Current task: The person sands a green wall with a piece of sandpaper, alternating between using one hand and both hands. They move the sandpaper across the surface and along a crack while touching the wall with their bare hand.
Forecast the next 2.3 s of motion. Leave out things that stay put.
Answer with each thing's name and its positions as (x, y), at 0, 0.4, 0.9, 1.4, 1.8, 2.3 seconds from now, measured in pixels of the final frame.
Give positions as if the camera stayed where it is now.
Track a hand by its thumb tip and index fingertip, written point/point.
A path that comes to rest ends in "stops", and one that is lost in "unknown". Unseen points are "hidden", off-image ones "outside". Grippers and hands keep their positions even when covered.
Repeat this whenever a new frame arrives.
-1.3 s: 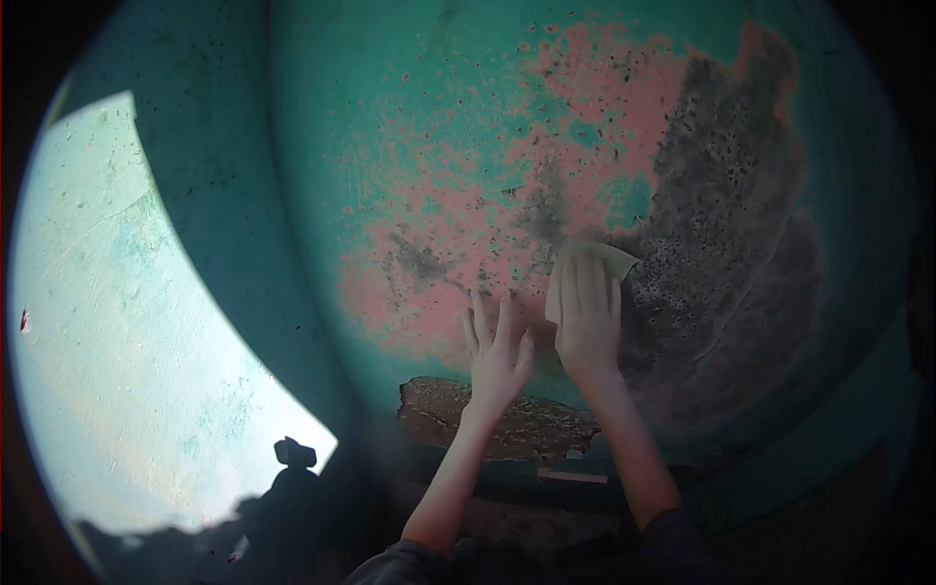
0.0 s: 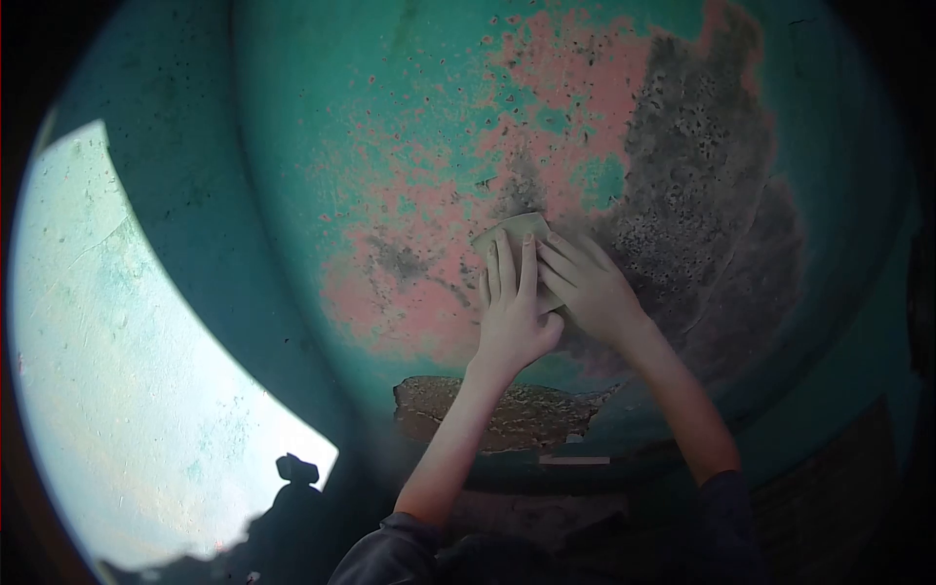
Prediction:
grey sandpaper sheet: (518, 256) (514, 236) (525, 244) (508, 263) (485, 286) (435, 295)
left hand: (549, 311)/(526, 237) (555, 254)/(528, 209) (559, 259)/(539, 215) (550, 285)/(530, 246) (528, 299)/(496, 268) (474, 295)/(435, 271)
right hand: (558, 291)/(541, 260) (605, 216)/(600, 183) (596, 226)/(594, 196) (597, 229)/(595, 204) (595, 228)/(589, 204) (572, 245)/(566, 213)

